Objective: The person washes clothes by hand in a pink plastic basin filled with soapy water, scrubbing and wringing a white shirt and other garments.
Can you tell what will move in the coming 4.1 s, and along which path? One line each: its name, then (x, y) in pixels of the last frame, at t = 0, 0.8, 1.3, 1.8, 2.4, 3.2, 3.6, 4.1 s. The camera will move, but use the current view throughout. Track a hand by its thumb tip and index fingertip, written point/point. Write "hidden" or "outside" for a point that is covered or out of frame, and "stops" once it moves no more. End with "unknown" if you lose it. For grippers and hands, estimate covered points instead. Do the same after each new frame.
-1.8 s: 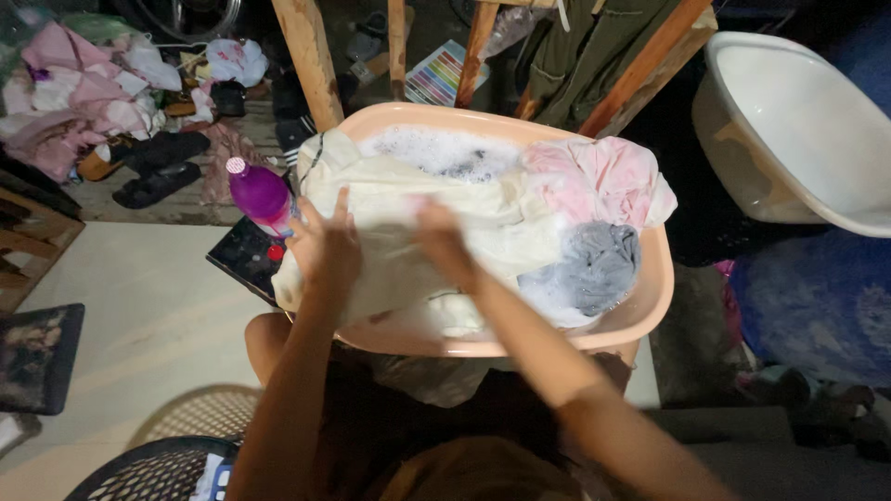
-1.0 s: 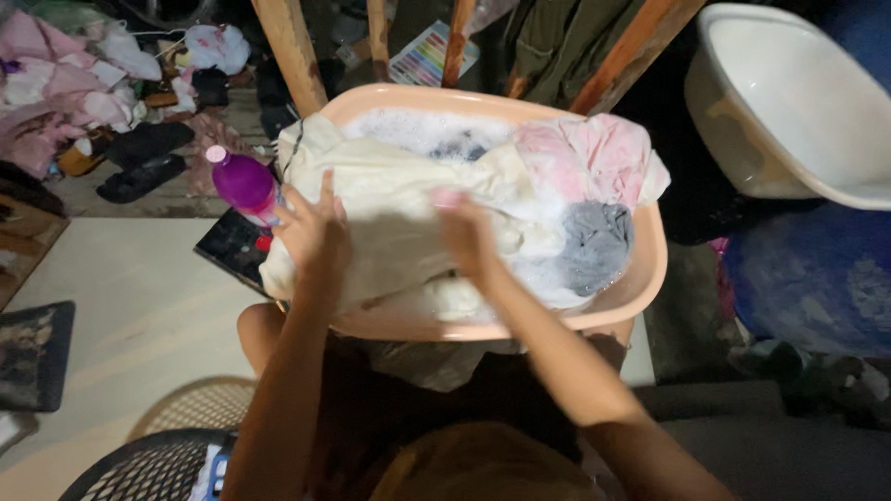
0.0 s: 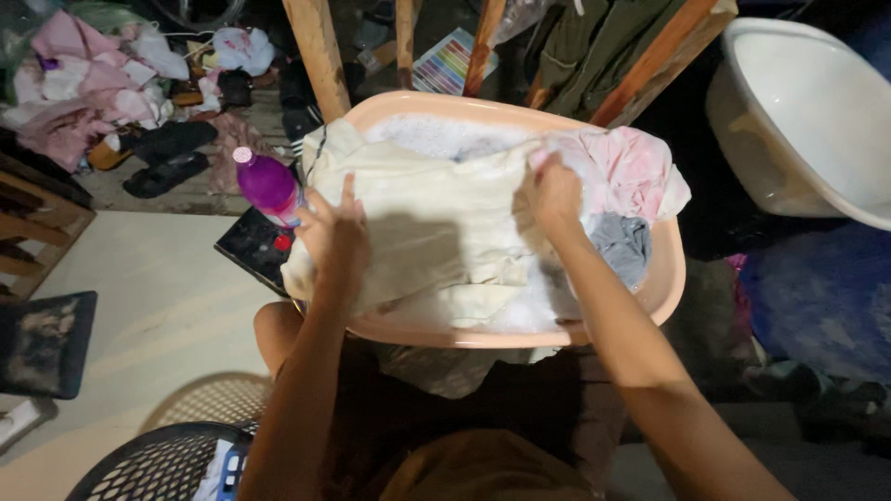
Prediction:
cream-white garment with dark trim: (418, 216) (431, 216) (427, 215) (425, 215) (421, 213) (408, 224) (445, 220) (383, 221)
pink soap bar: (542, 161) (380, 189) (369, 191) (385, 204) (430, 214) (568, 221) (588, 216) (445, 176)
left hand: (357, 202)/(347, 172) (362, 207)/(350, 175) (363, 208)/(350, 175) (362, 206)/(348, 174) (361, 202)/(348, 169) (518, 170)/(528, 164) (465, 164)/(459, 170) (345, 223)/(324, 214)
right hand: (531, 169)/(544, 169) (401, 197)/(406, 192) (424, 200)/(433, 194) (416, 213)/(424, 204) (461, 223)/(470, 210) (564, 244)/(585, 231) (568, 224)/(581, 210) (436, 190)/(445, 178)

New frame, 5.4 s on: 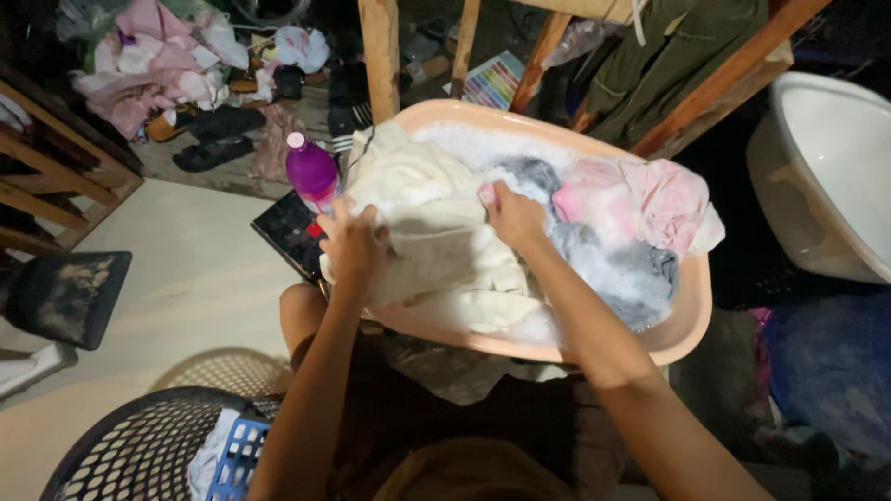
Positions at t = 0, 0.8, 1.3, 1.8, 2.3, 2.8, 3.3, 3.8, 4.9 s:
cream-white garment with dark trim: (425, 223) (432, 226) (432, 227) (434, 229) (432, 228) (436, 228) (486, 192) (483, 208) (476, 208)
pink soap bar: (489, 195) (445, 201) (454, 200) (444, 200) (439, 210) (493, 142) (692, 113) (405, 211) (403, 172)
left hand: (384, 229)/(375, 218) (389, 229)/(379, 220) (389, 230)/(380, 221) (393, 229)/(382, 221) (390, 229)/(380, 227) (469, 198)/(479, 173) (410, 159)/(400, 148) (380, 205)/(362, 194) (371, 210)/(362, 199)
right hand: (479, 192)/(482, 187) (443, 203)/(437, 197) (451, 205)/(446, 197) (444, 204)/(439, 195) (432, 215)/(439, 207) (461, 194)/(486, 131) (660, 122)/(686, 106) (423, 218)/(422, 205) (403, 185)/(398, 172)

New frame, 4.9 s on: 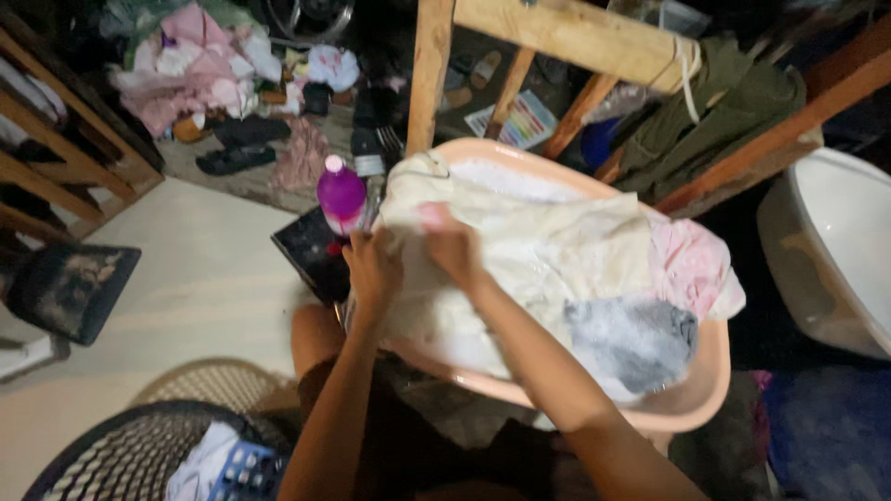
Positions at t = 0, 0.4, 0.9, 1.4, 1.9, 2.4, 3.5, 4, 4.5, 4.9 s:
cream-white garment with dark trim: (501, 257) (503, 260) (507, 256) (504, 256) (508, 255) (493, 257) (479, 273) (509, 275) (497, 275) (504, 277)
pink soap bar: (432, 214) (428, 209) (430, 217) (435, 239) (442, 246) (547, 271) (470, 211) (536, 263) (537, 260) (460, 263)
left hand: (397, 248)/(390, 237) (395, 255)/(393, 236) (393, 257)/(391, 237) (396, 256)/(392, 236) (400, 253)/(393, 237) (420, 266)/(424, 246) (456, 325)/(460, 311) (514, 239)/(501, 220) (468, 285)/(456, 284) (472, 313)/(466, 302)
right hand: (430, 226)/(427, 213) (447, 207)/(449, 200) (434, 229)/(442, 217) (448, 246)/(452, 239) (449, 265)/(445, 254) (547, 275)/(555, 272) (472, 219)/(472, 207) (539, 274)/(540, 271) (537, 274)/(543, 265) (463, 265)/(464, 261)

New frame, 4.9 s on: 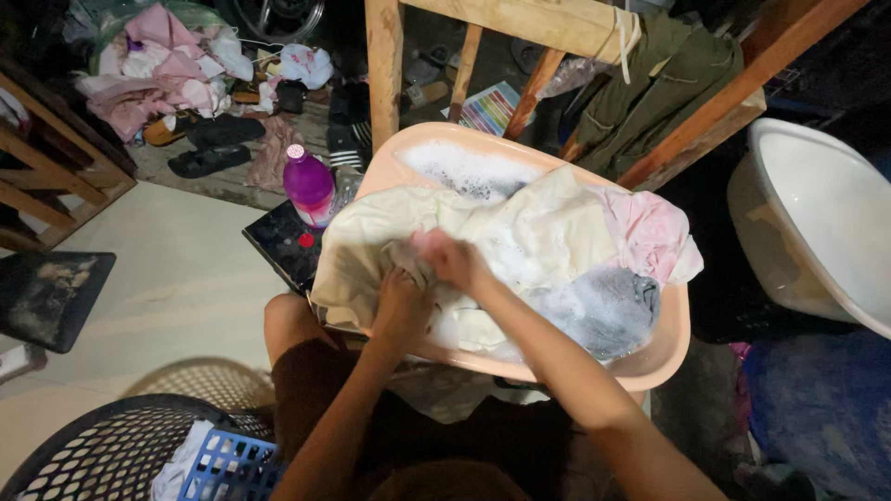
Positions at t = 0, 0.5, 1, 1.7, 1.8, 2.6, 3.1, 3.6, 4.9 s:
cream-white garment with dark trim: (466, 253) (455, 259) (455, 261) (469, 258) (482, 260) (549, 160) (498, 212) (502, 226) (506, 234)
pink soap bar: (425, 242) (448, 232) (445, 220) (510, 199) (462, 208) (773, 61) (560, 250) (463, 239) (460, 208)
left hand: (434, 288)/(429, 279) (426, 307)/(418, 302) (408, 313)/(403, 316) (380, 240)/(383, 221) (394, 232)/(401, 210) (449, 14)/outside (345, 227)/(361, 210) (344, 238)/(350, 229) (364, 262)/(363, 255)
right hand: (427, 243)/(429, 240) (448, 237)/(450, 238) (447, 242)/(456, 220) (486, 235)/(510, 203) (419, 258)/(465, 207) (763, 65)/(779, 66) (556, 262)/(565, 245) (463, 242)/(463, 236) (455, 214)/(452, 211)

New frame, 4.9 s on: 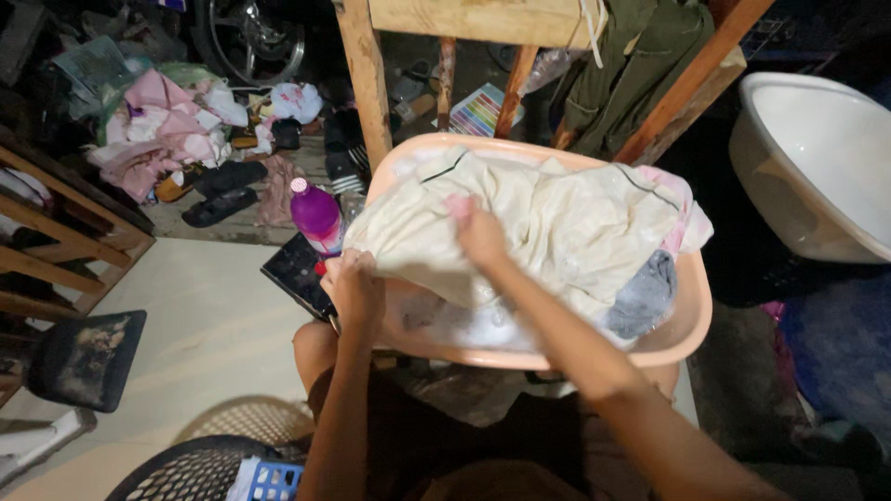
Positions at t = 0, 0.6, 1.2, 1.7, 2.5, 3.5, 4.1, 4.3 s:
cream-white garment with dark trim: (508, 225) (513, 229) (536, 227) (536, 218) (488, 218) (480, 234) (470, 234) (480, 235)
pink soap bar: (459, 207) (552, 208) (609, 228) (600, 225) (494, 227) (510, 215) (495, 230) (395, 254)
left hand: (375, 274)/(372, 268) (392, 262)/(378, 250) (518, 259)/(514, 260) (527, 244)/(525, 252) (379, 225)/(392, 237) (364, 240)/(379, 243) (363, 243)/(375, 246) (365, 247)/(377, 252)
right hand: (456, 214)/(452, 212) (552, 214)/(556, 216) (603, 236)/(610, 237) (593, 232)/(594, 230) (499, 232)/(501, 236) (503, 217)/(513, 213) (486, 235)/(492, 244) (415, 259)/(417, 260)

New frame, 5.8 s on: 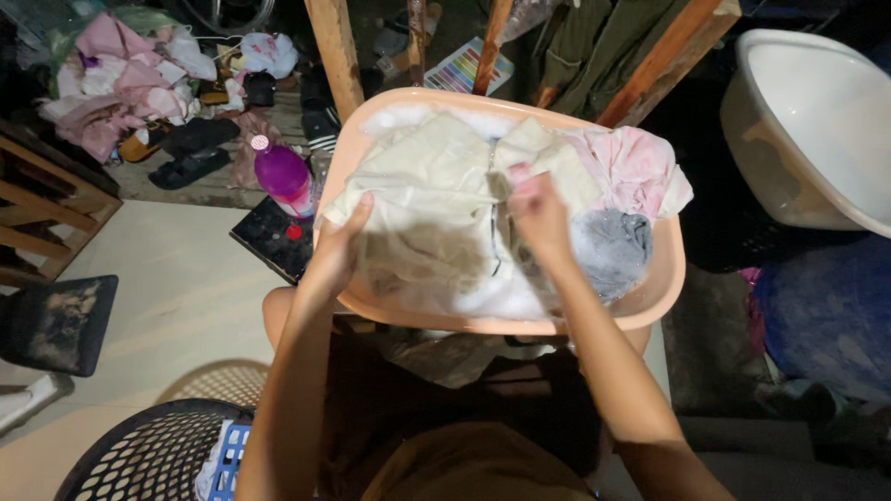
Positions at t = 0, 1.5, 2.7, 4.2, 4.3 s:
cream-white garment with dark trim: (445, 202) (439, 200) (441, 200) (437, 191) (431, 186)
pink soap bar: (521, 175) (487, 186) (482, 185) (489, 200) (480, 196)
left hand: (366, 204)/(376, 193) (357, 232)/(346, 242) (391, 234)/(369, 241) (389, 236)/(365, 228) (374, 229)/(348, 220)
right hand: (515, 199)/(528, 194) (478, 188)/(489, 192) (477, 192)/(484, 198) (481, 206)/(494, 201) (476, 203)/(486, 197)

